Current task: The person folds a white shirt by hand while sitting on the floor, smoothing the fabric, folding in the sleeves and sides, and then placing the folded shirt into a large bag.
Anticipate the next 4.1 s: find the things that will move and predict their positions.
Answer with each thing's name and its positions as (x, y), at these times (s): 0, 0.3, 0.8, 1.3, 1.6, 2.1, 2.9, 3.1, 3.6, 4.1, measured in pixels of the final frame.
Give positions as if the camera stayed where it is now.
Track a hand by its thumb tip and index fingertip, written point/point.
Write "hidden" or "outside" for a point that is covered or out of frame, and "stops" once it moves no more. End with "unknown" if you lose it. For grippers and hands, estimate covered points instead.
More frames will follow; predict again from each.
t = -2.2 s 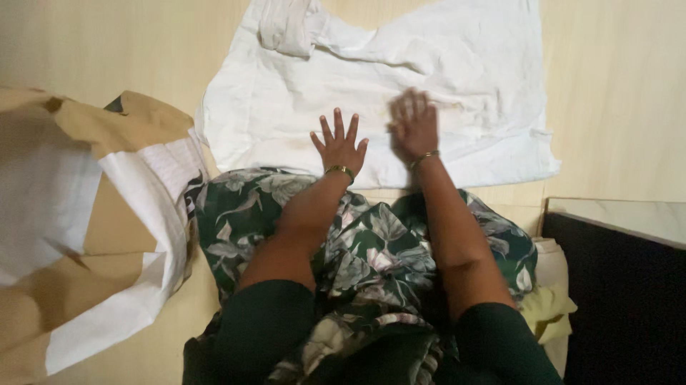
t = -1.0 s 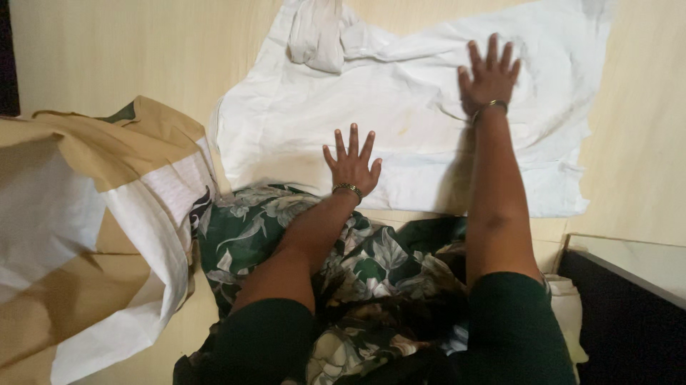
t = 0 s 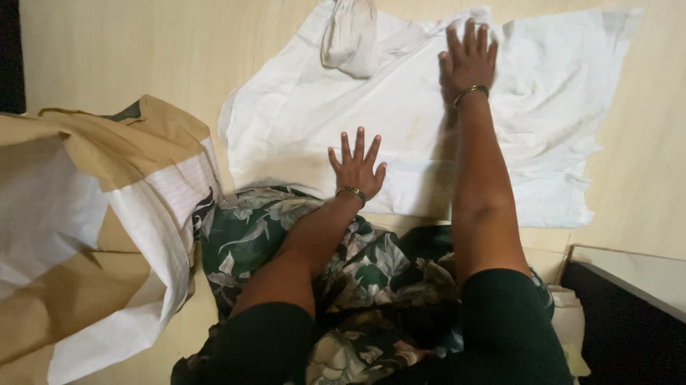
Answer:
white long-sleeved shirt: (416, 120) (416, 121) (417, 120) (414, 116) (414, 118) (417, 122) (431, 125) stops
left hand: (383, 166)/(377, 137) (382, 165)/(377, 136) (382, 167)/(377, 137) (380, 166)/(375, 137) (380, 166)/(374, 136) (382, 171)/(376, 142) (351, 41)/(309, 16) (334, 27)/(318, 8) outside (294, 94)/(272, 65)
right hand: (442, 55)/(449, 27) (405, 105)/(408, 78) (468, 85)/(475, 59) (560, 67)/(582, 48) (532, 73)/(551, 50) (444, 158)/(445, 141) (426, 171)/(441, 150) (424, 169)/(441, 144) (421, 170)/(435, 142) (423, 166)/(437, 139)

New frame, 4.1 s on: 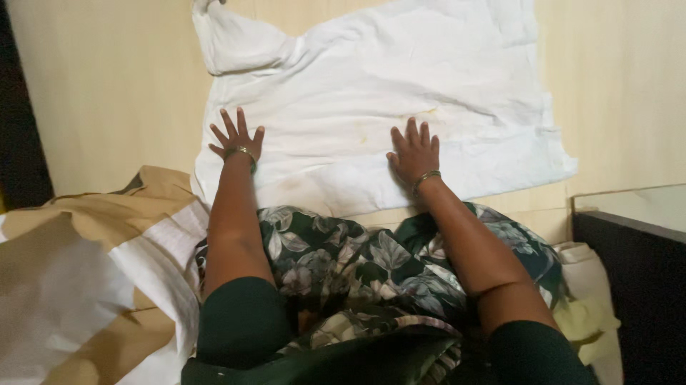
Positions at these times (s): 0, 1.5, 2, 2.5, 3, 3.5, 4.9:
white long-sleeved shirt: (384, 113) (388, 128) (400, 137) (394, 132) (394, 129) (385, 127) (396, 141)
left hand: (263, 126)/(239, 107) (357, 165)/(343, 139) (364, 191)/(350, 163) (356, 164)/(346, 139) (342, 119)/(320, 107) (236, 65)/(203, 71) (295, 123)/(296, 108)
right hand: (390, 155)/(395, 127) (447, 137)/(464, 113) (466, 155)/(494, 139) (430, 136)/(437, 111) (462, 117)/(478, 96) (460, 116)/(477, 94) (400, 35)/(408, 18)

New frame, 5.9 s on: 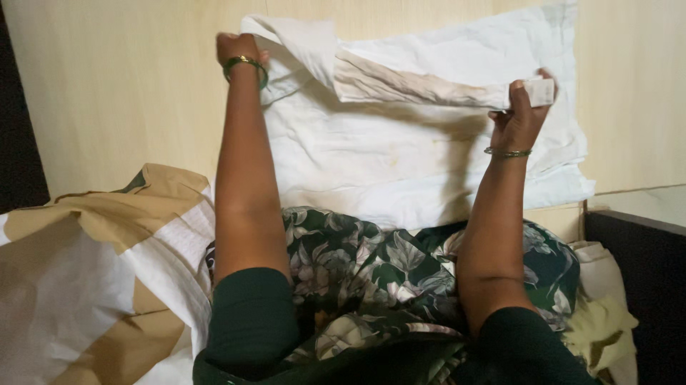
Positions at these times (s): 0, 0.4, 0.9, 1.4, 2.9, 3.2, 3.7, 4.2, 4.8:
white long-sleeved shirt: (407, 130) (407, 125) (407, 125) (408, 123) (403, 119) (403, 117) stops
left hand: (250, 46)/(247, 42) (255, 37)/(263, 37) (256, 52)/(274, 59) (282, 63)/(266, 51) (254, 67)/(252, 62) (251, 76)/(249, 70) (242, 78)/(243, 70) (337, 85)/(327, 60) (344, 86)/(334, 58)
right hand: (521, 83)/(539, 75) (529, 80)/(546, 74) (555, 85)/(570, 77) (540, 94)/(563, 65) (592, 85)/(612, 74) (604, 82)/(605, 75) (580, 91)/(579, 89) (470, 81)/(483, 66) (473, 82)/(492, 58)

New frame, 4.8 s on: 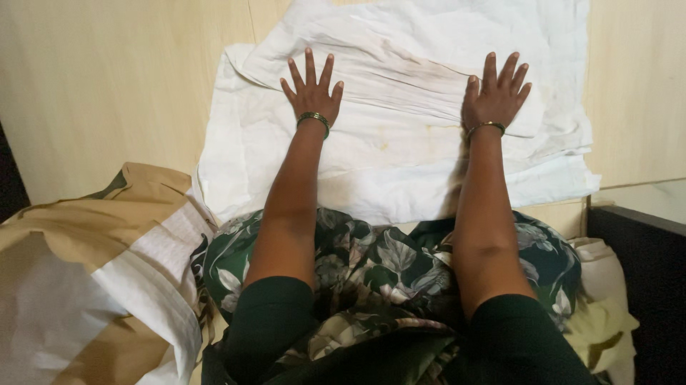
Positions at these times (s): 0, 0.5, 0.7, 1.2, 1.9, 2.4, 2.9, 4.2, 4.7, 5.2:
white long-sleeved shirt: (401, 113) (401, 113) (401, 113) (401, 113) (398, 110) (401, 146) (405, 146) (403, 130) (409, 134) (408, 146)
left hand: (340, 83)/(330, 54) (351, 85)/(344, 56) (352, 94)/(346, 65) (316, 61)/(313, 45) (273, 56)/(274, 46) (278, 116)/(284, 115) (313, 123)/(309, 105) (336, 146)/(340, 113) (318, 146)/(334, 130) (316, 144)/(326, 139)
right hand: (472, 78)/(492, 53) (436, 79)/(449, 53) (407, 94)/(417, 66) (502, 45)/(521, 21) (552, 23)/(545, 20) (546, 120)/(542, 117) (535, 120)/(546, 115) (551, 122)/(571, 109) (547, 111)/(561, 106) (567, 117)/(575, 112)

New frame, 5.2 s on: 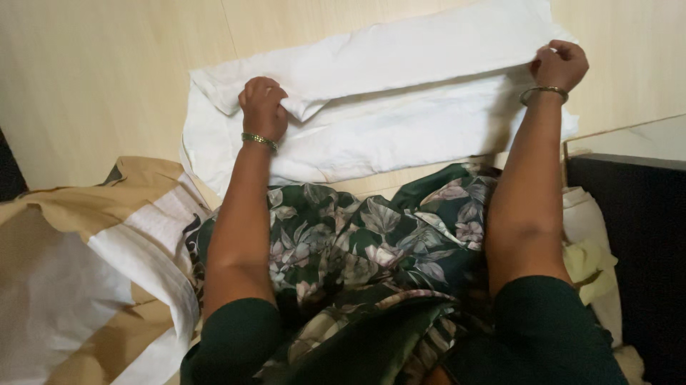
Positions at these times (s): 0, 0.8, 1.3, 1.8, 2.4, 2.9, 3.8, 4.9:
left hand: (277, 107)/(285, 99) (300, 134)/(306, 132) (297, 135)/(302, 133) (342, 121)/(335, 93) (347, 119)/(326, 84) (325, 89)/(308, 70) (246, 52)/(247, 53) (357, 95)/(353, 61)
right hand: (544, 51)/(551, 44) (543, 90)/(542, 83) (545, 87)/(545, 83) (507, 42)/(521, 31) (441, 39)/(455, 6) (549, 10)/outside outside (473, 14)/outside

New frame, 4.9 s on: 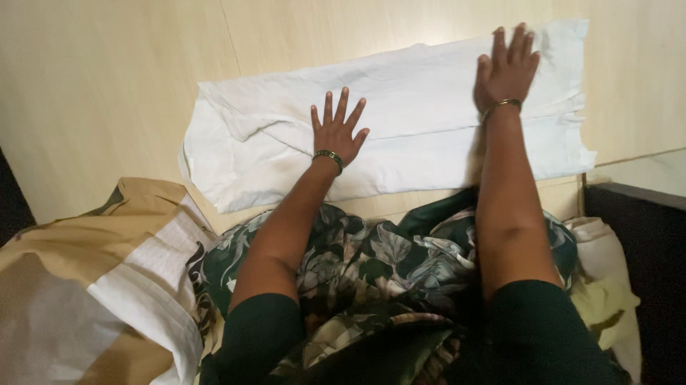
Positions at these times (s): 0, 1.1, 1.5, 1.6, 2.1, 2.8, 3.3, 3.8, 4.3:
left hand: (367, 130)/(364, 98) (260, 205)/(237, 186) (288, 228)/(277, 206) (287, 230)/(276, 210) (363, 247)/(360, 218) (389, 255)/(384, 248) (331, 161)/(319, 135) stops
right hand: (481, 57)/(498, 27) (437, 186)/(439, 167) (451, 215)/(453, 194) (473, 227)/(474, 202) (478, 233)/(487, 212) (476, 185)/(485, 168) (414, 136)/(424, 110) (467, 126)/(481, 104) (505, 114)/(533, 94)

